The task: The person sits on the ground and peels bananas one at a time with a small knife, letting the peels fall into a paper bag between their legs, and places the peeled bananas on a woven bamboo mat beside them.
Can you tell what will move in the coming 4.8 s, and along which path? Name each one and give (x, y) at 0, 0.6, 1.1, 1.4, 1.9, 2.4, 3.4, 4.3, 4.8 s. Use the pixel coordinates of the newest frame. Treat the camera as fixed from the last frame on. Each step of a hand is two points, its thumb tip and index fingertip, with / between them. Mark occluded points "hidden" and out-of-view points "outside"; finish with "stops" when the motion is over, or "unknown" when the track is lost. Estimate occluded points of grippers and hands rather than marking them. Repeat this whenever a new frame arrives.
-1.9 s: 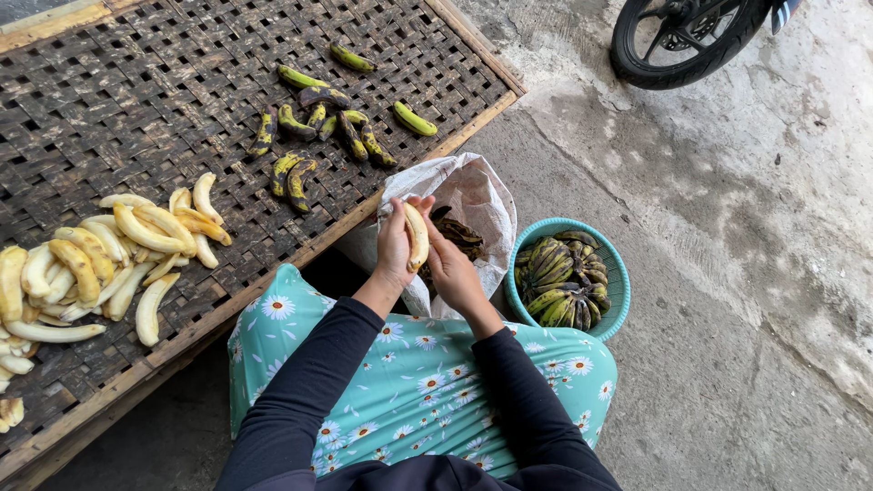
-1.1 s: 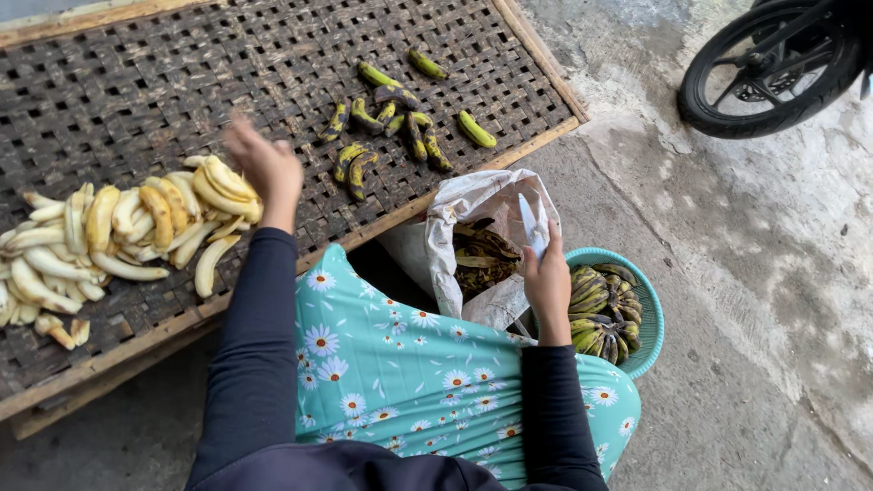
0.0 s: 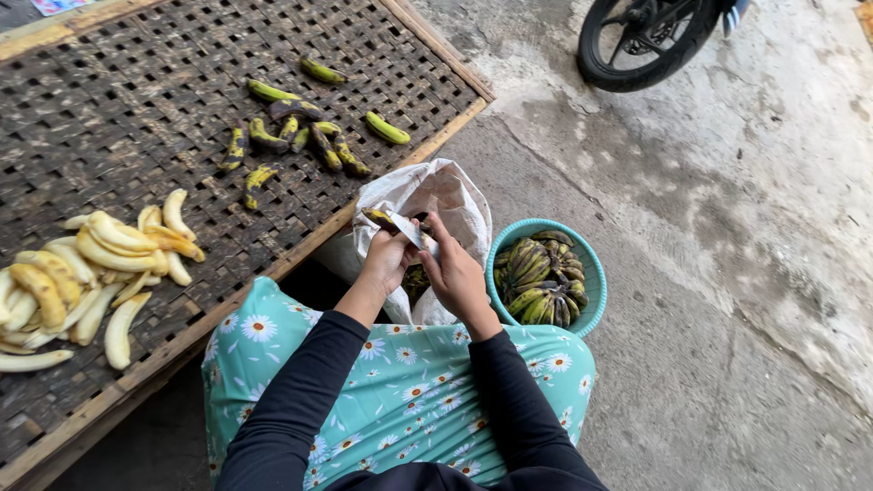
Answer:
knife with dark handle: (416, 236) (478, 230) (453, 233) (411, 243) (408, 241) (440, 258) (444, 250) (441, 246) (378, 269)
small curved banana: (389, 224) (423, 264) (419, 230) (412, 226) (419, 225) (382, 202) (417, 241) (371, 224) (358, 229)
left hand: (413, 225)/(413, 221) (419, 264)/(438, 269) (427, 238)/(427, 220) (421, 229)/(415, 211) (419, 228)/(416, 210) (382, 209)/(370, 187) (410, 239)/(416, 231) (336, 198)/(355, 193) (321, 202)/(343, 199)
right hand: (422, 255)/(435, 213) (481, 222)/(481, 216) (454, 230)/(447, 219) (420, 262)/(422, 220) (418, 261)/(414, 227) (444, 239)/(428, 253) (433, 237)/(424, 242) (437, 244)/(429, 221) (386, 282)/(376, 247)

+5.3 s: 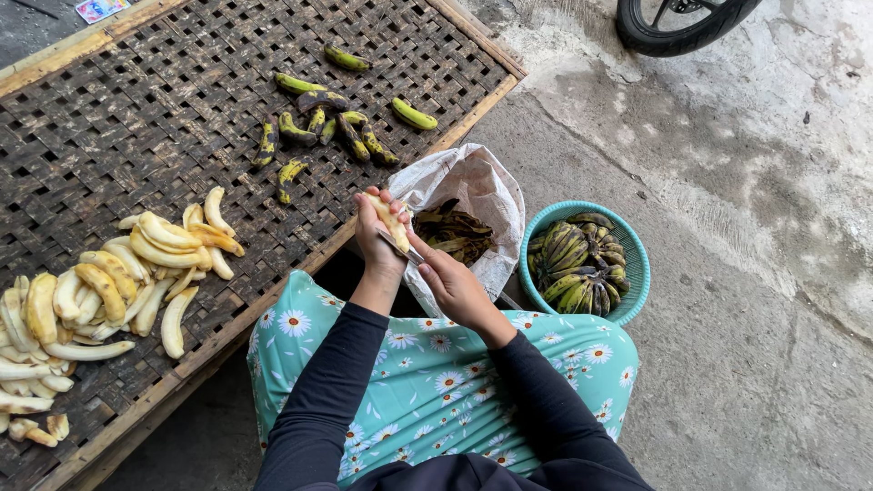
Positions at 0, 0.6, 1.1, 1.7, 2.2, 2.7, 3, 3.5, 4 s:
knife with dark handle: (406, 254) (439, 261) (483, 218) (498, 204) (483, 217) (459, 226) (448, 233) (466, 217) (502, 207)
small curved banana: (390, 222) (418, 236) (408, 235) (146, 265) stops
small slender banana: (286, 179) (286, 179) (286, 179) (286, 179) (298, 172) (399, 205) (417, 217) (441, 238) (444, 244)
left hand: (357, 194)/(374, 194) (395, 204)/(412, 207) (418, 206)/(419, 200) (251, 170)/(226, 150) (312, 185)/(286, 175) (421, 201)/(423, 201) (440, 221)/(439, 211) (438, 240)/(457, 227) (441, 231)/(461, 234)
right hand: (421, 269)/(409, 232) (433, 252)/(426, 219) (466, 233)/(476, 192) (497, 226)/(519, 185) (482, 235)/(503, 196) (463, 246)/(478, 200) (451, 250)/(458, 214) (471, 230)/(472, 222) (498, 208)/(507, 191)

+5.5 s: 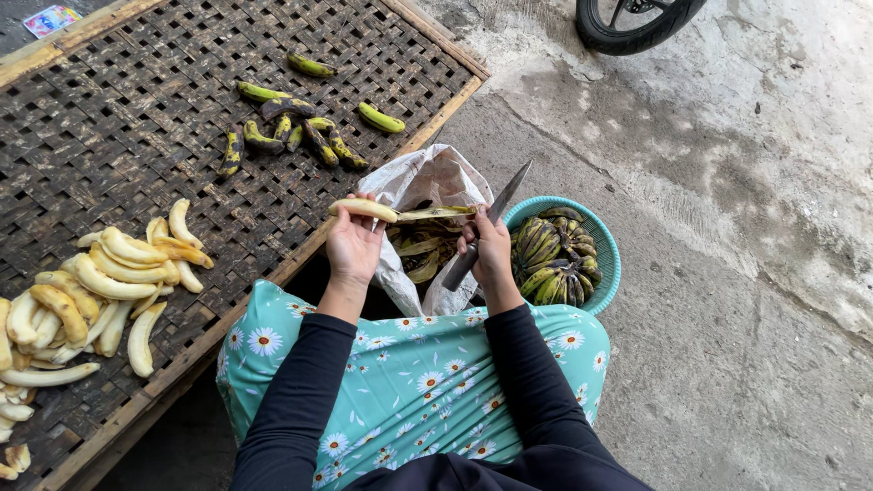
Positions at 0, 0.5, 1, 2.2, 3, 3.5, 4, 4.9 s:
knife with dark handle: (488, 222) (453, 237) (437, 224) (435, 224) (390, 257) (378, 259) (405, 260) (481, 206)
small slender banana: (364, 209) (396, 225) (411, 233) (411, 232) (358, 228) (358, 231) (382, 243) (135, 257)
left hand: (338, 205)/(353, 194) (359, 201)/(383, 208) (380, 213)/(412, 219) (428, 238)/(423, 223) (328, 203)/(346, 199) (331, 203)/(347, 203) (360, 208)/(376, 211) (183, 214)/(137, 223)
right hand: (482, 210)/(475, 210) (432, 230)/(429, 219) (429, 238)/(423, 229) (432, 235)/(432, 233) (395, 269)/(384, 234) (394, 273)/(380, 241) (402, 259)/(393, 228) (478, 223)/(496, 188)

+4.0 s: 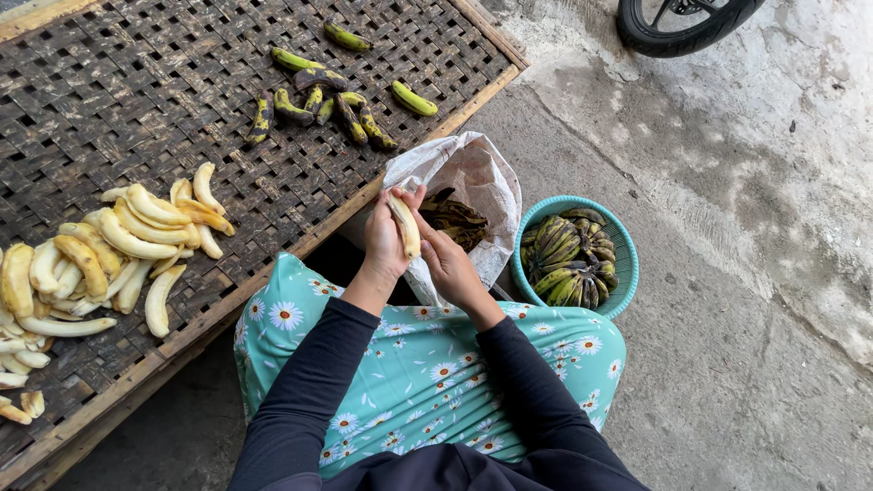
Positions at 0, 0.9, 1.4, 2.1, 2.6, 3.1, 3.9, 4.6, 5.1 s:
knife with dark handle: (424, 245) (505, 198) (518, 222) (522, 233) (501, 202) (466, 204) (474, 202) (433, 233) (487, 212)
small slender banana: (405, 225) (158, 215) stops
small ripe banana: (261, 120) (261, 120) (263, 115) (252, 83) (413, 182) (427, 202) (421, 198) (430, 215) (431, 213)
left hand: (382, 188)/(398, 193) (205, 177)/(159, 182) (278, 137)/(244, 108) (284, 101)/(252, 71) (438, 197)/(445, 173) (447, 219)/(458, 196) (402, 186)/(424, 190) (416, 194)/(438, 206) (413, 192)/(439, 187)
right hand: (421, 244)/(415, 212) (501, 215)/(523, 181) (506, 218)/(513, 205) (544, 215)/(513, 204) (500, 219)/(505, 183) (466, 222)/(474, 205) (477, 207)/(474, 199) (445, 247)/(435, 218) (493, 202)/(479, 208)

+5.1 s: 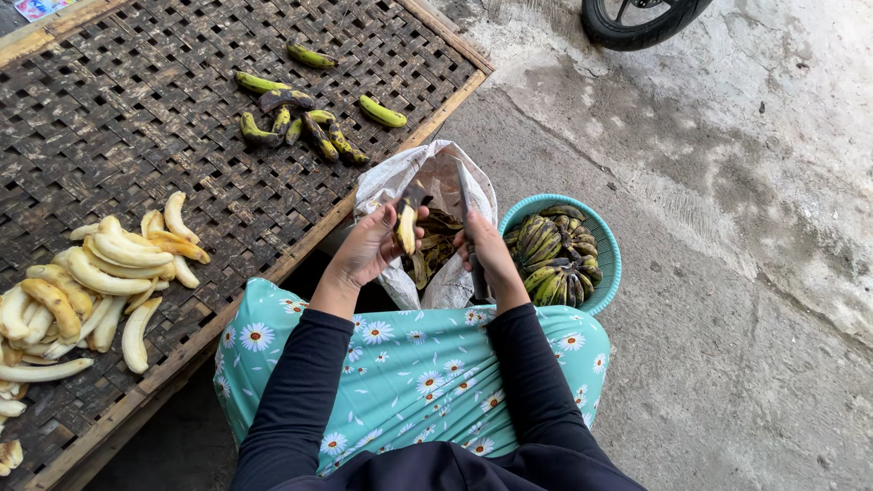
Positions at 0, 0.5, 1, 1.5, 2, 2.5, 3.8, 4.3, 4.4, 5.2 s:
knife with dark handle: (467, 218) (424, 225) (473, 217) (450, 218) (464, 216) (481, 221) (493, 208) (455, 213) (451, 212) (464, 213)
small ripe banana: (406, 226) (412, 232) (410, 221) (410, 211) (428, 228) (384, 216) (392, 220) (424, 231) stops
left hand: (388, 206)/(415, 198) (395, 212)/(419, 209) (398, 212)/(417, 200) (408, 220)/(416, 208) (440, 237)/(436, 224) (376, 204)/(376, 198) (400, 215)/(408, 199) (437, 239)/(427, 223) (434, 238)/(426, 221) (440, 238)/(437, 223)
right hand: (471, 209)/(458, 215) (430, 241)/(432, 201) (480, 208)/(470, 185) (456, 218)/(443, 209) (441, 226)/(439, 224) (460, 220)/(460, 219) (473, 217)/(470, 215) (437, 226)/(439, 220) stops

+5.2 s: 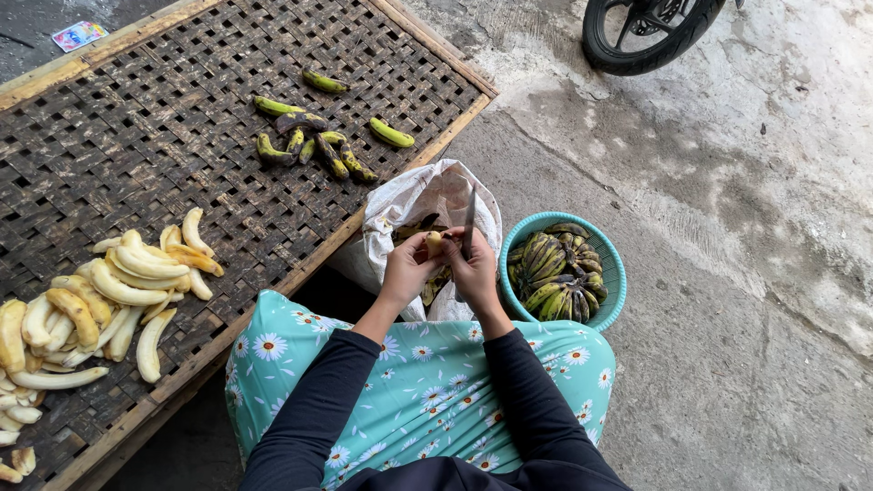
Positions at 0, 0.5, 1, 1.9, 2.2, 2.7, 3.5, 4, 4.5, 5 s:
knife with dark handle: (469, 229) (500, 234) (450, 248) (477, 234) (439, 241) (440, 252) (420, 250) (423, 246) (442, 253) (484, 219)
small ripe banana: (434, 244) (365, 218) (402, 228) (413, 223) (371, 232) (398, 209) (401, 210) (414, 224) (428, 245) (362, 222)
left hand: (446, 253)/(443, 239) (343, 212)/(349, 202) (387, 219)/(391, 202) (393, 219)/(393, 206) (347, 203)/(359, 196) (363, 174)/(376, 175) (363, 174)/(379, 170) (380, 183)/(398, 184) (401, 211)/(421, 203) (379, 215)/(372, 203)
right hand: (444, 240)/(446, 233) (478, 229)/(477, 225) (432, 248)/(433, 242) (456, 241)/(445, 231) (444, 250)/(432, 225) (447, 261)/(436, 223) (435, 266)/(426, 229) (437, 260)/(431, 224) (437, 254)/(429, 218) (482, 240)/(496, 200)

